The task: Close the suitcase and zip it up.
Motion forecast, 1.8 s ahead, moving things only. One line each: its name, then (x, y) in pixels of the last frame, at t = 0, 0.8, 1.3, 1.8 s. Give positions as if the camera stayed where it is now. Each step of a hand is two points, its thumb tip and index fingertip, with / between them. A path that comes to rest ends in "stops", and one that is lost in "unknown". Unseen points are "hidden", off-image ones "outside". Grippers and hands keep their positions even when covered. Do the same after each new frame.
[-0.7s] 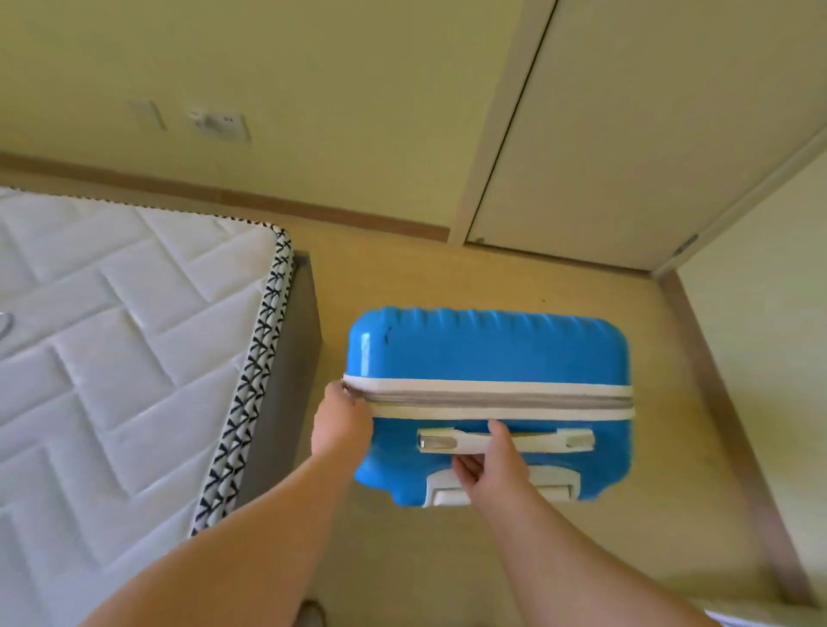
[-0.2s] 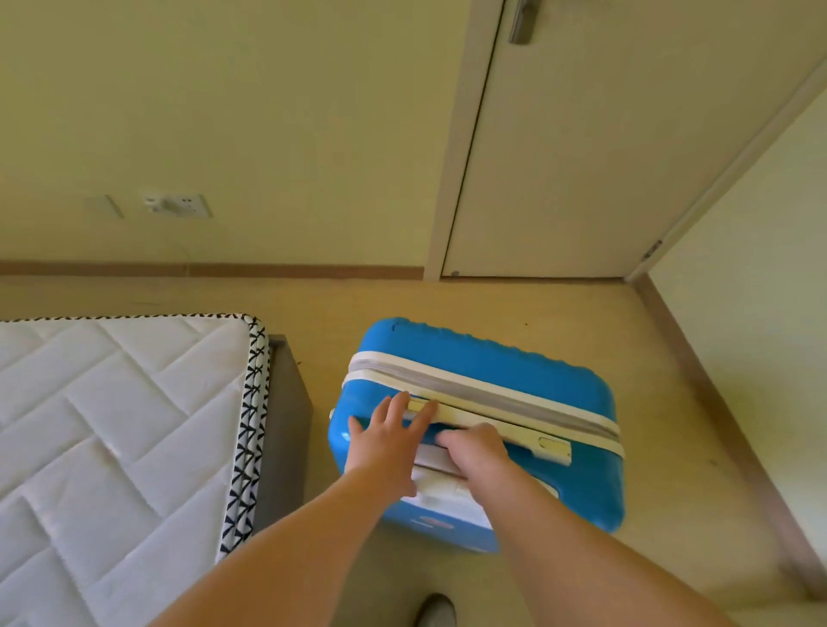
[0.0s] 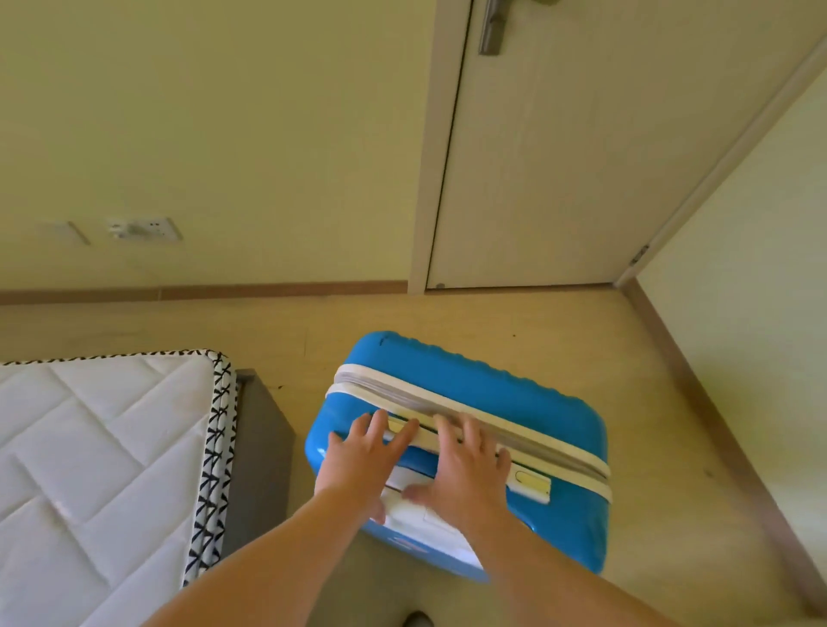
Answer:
blue hard-shell suitcase: (460, 447) (631, 335) outside outside
left hand: (385, 506)/(411, 410) (568, 343)/(612, 298) (764, 374)/(822, 352) outside
right hand: (402, 481)/(435, 417) (587, 355)/(635, 313) (779, 390)/outside outside

